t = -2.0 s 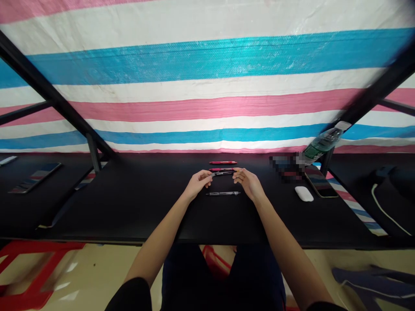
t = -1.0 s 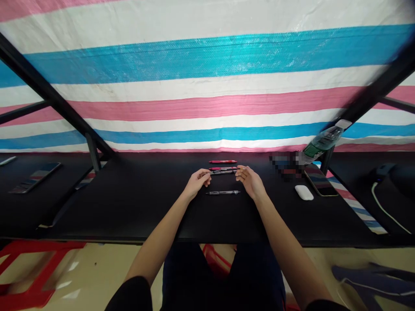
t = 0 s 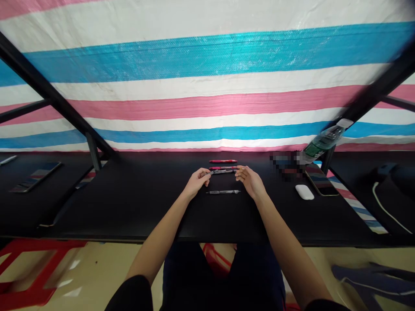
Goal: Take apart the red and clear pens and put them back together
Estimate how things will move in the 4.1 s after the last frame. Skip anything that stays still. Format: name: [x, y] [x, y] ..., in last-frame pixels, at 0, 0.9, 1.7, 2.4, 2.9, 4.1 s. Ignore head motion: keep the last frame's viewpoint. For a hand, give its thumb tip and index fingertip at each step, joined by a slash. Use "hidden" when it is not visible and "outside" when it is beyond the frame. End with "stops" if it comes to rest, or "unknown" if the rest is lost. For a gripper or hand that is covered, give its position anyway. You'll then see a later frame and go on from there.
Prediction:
clear pen with black grip: [221, 171] [218, 174] [206, 163] [215, 168] [217, 170] [222, 173]
right hand: [245, 166]/[238, 167] [231, 176]/[227, 173] [246, 175]/[246, 175] [247, 166]/[244, 165] [249, 165]/[242, 166] [243, 168]/[236, 167]

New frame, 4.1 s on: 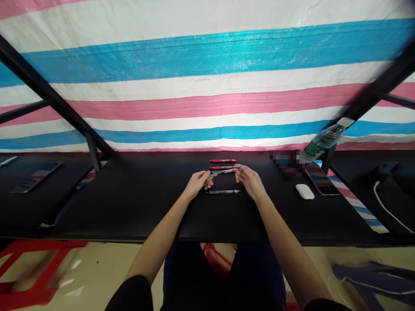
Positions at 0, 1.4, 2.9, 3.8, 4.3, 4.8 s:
clear pen with black grip: [222, 173] [224, 173] [224, 173] [225, 175] [225, 176] [243, 179]
left hand: [211, 170]/[211, 179] [213, 175]/[214, 174] [214, 175]/[214, 179] [216, 178]/[215, 179] [218, 182]/[216, 180] [214, 176]/[215, 179]
right hand: [243, 167]/[236, 166] [238, 168]/[240, 183] [240, 168]/[241, 181] [239, 168]/[240, 181] [237, 170]/[232, 173] [260, 161]/[255, 169]

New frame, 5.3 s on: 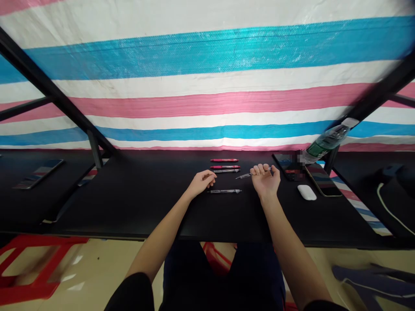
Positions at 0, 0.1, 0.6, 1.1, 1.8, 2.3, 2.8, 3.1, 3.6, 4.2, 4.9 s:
clear pen with black grip: [248, 175] [248, 175] [246, 176] [243, 183] [224, 180] [223, 183] [224, 188] stops
left hand: [216, 176]/[216, 178] [216, 176]/[216, 178] [215, 176]/[216, 179] [215, 176]/[216, 179] [216, 182]/[217, 181] [214, 180]/[217, 183] [210, 177]/[212, 173] [210, 175]/[210, 172] [213, 172]/[213, 170] [212, 173]/[215, 171] [212, 172]/[215, 173]
right hand: [271, 164]/[269, 172] [269, 165]/[268, 172] [264, 163]/[264, 171] [251, 163]/[244, 171] [232, 178]/[229, 179] [232, 180]/[228, 181] [240, 176]/[236, 169] [239, 175]/[238, 166] [238, 171]/[237, 164] [238, 172]/[235, 171] [230, 170]/[232, 173]

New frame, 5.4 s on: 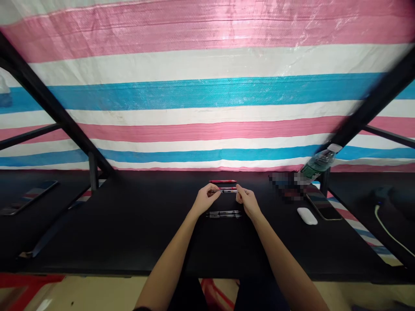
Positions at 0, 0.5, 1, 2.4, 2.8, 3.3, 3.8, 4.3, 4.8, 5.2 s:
clear pen with black grip: [226, 190] [226, 190] [226, 190] [226, 189] [226, 189] [226, 189] [224, 189] [213, 191] [212, 191] [207, 189]
left hand: [220, 191]/[219, 192] [220, 191]/[220, 191] [220, 190]/[219, 196] [220, 189]/[220, 193] [220, 191]/[220, 192] [222, 192]/[221, 193] [219, 190]/[219, 195] [215, 191]/[215, 192] [213, 191]/[213, 192] [211, 189]/[211, 191]
right hand: [237, 185]/[241, 199] [235, 186]/[239, 196] [234, 187]/[235, 192] [236, 186]/[233, 188] [236, 186]/[232, 188] [236, 186]/[232, 187] [239, 185]/[236, 186] [245, 184]/[243, 183] stops

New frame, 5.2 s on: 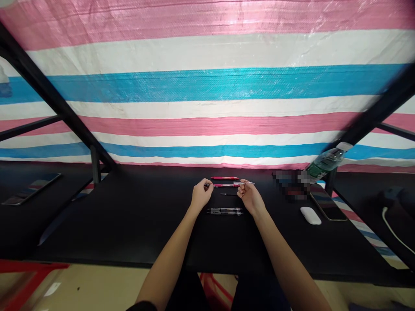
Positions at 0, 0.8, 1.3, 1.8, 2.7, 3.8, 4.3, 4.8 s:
clear pen barrel: [244, 182] [240, 180] [244, 181] [241, 182] [238, 182] [226, 199] [226, 204] [226, 204]
thin pen ink refill: [228, 194] [228, 194] [228, 194] [228, 194] [228, 194] hidden [227, 194] [232, 182]
right hand: [244, 182]/[242, 181] [242, 182]/[239, 178] [244, 180]/[240, 178] [240, 183]/[238, 178] [238, 184]/[236, 180] [227, 198]/[225, 199] [234, 195]/[232, 195] [235, 186]/[235, 189]

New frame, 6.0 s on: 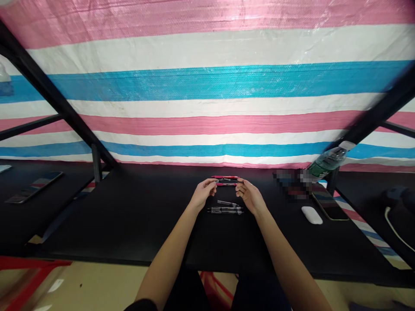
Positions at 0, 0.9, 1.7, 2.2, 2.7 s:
clear pen with black grip: [217, 181] [224, 184] [217, 175] stops
clear pen barrel: [227, 203] [227, 203] [225, 202] [225, 201] [234, 184]
thin pen ink refill: [230, 181] [241, 182] hidden hidden hidden
left hand: [218, 182]/[219, 182] [221, 188]/[223, 186] [213, 176]/[216, 182] [212, 176]/[215, 183] [216, 179]/[215, 183]
right hand: [244, 181]/[238, 180] [245, 180]/[237, 181] [226, 200]/[224, 199] [224, 201]/[226, 203] [235, 185]/[234, 187]

